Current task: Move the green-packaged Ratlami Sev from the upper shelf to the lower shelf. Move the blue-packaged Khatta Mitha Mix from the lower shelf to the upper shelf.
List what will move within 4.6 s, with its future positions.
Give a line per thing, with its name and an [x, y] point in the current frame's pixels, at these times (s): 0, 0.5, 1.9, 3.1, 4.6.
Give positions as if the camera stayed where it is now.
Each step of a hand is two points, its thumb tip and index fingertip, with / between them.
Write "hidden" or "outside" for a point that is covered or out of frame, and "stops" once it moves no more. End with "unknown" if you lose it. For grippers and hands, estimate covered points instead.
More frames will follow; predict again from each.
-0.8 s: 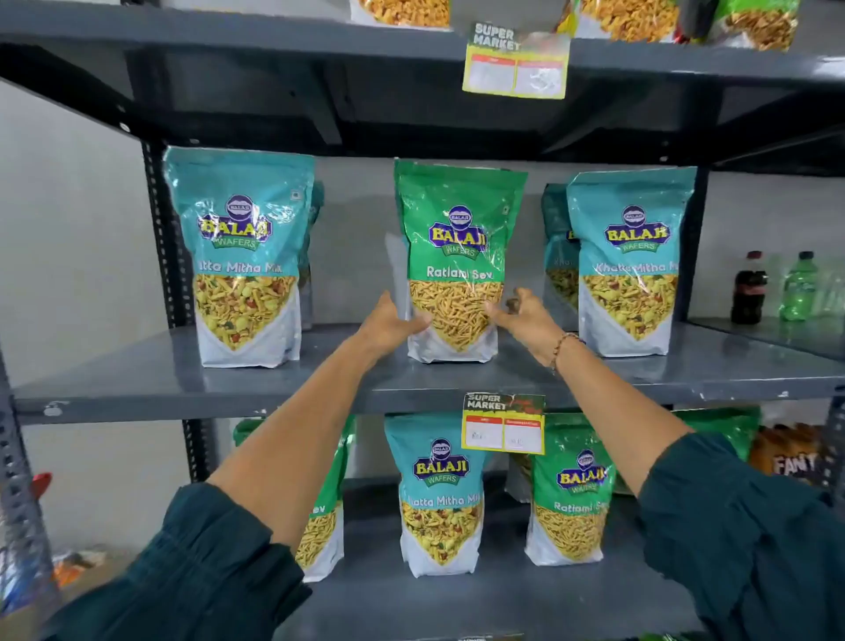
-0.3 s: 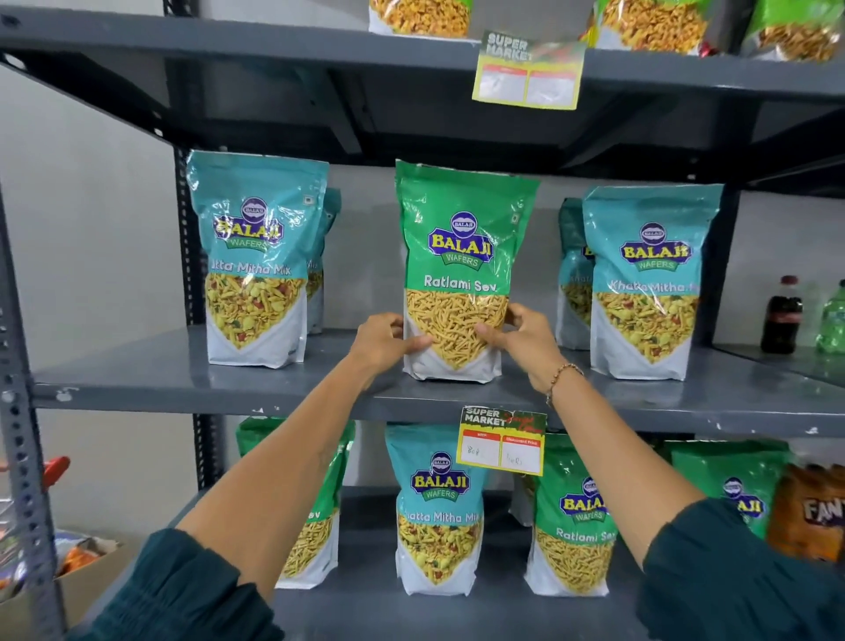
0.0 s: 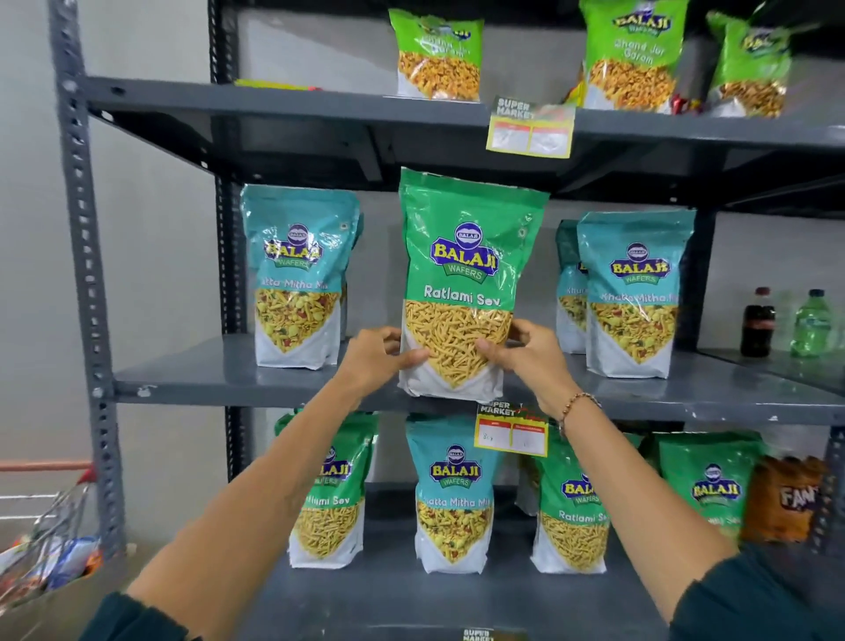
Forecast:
green Ratlami Sev packet: [462, 286] [415, 403] [359, 510] stops
blue Khatta Mitha Mix packet: [454, 494] [454, 494] [454, 494] [452, 483] [512, 476]
left hand: [438, 353]/[414, 341] [369, 516]/[354, 478] [333, 582]/[316, 554] [448, 540]/[411, 508] [472, 575]/[459, 540]
right hand: [473, 344]/[485, 326] [425, 509]/[446, 463] [367, 575]/[384, 542] [470, 541]/[493, 520] [553, 577]/[556, 546]

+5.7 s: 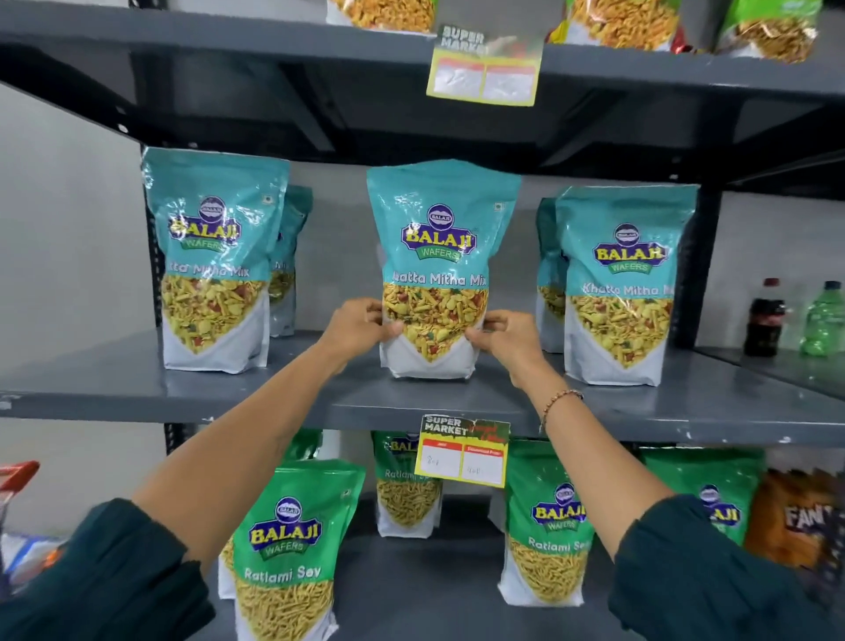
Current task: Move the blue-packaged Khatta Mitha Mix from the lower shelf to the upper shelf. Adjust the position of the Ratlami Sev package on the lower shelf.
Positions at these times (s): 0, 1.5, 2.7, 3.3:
green Ratlami Sev packet: [288, 552] [288, 552] [407, 510] [410, 505]
blue Khatta Mitha Mix packet: [436, 271] [434, 336] stops
left hand: [406, 328]/[394, 316] [323, 551]/[333, 560] [388, 579]/[362, 557] [394, 572]/[368, 546]
right hand: [466, 336]/[472, 322] [365, 606]/[355, 600] [425, 585]/[432, 560] [427, 574]/[437, 548]

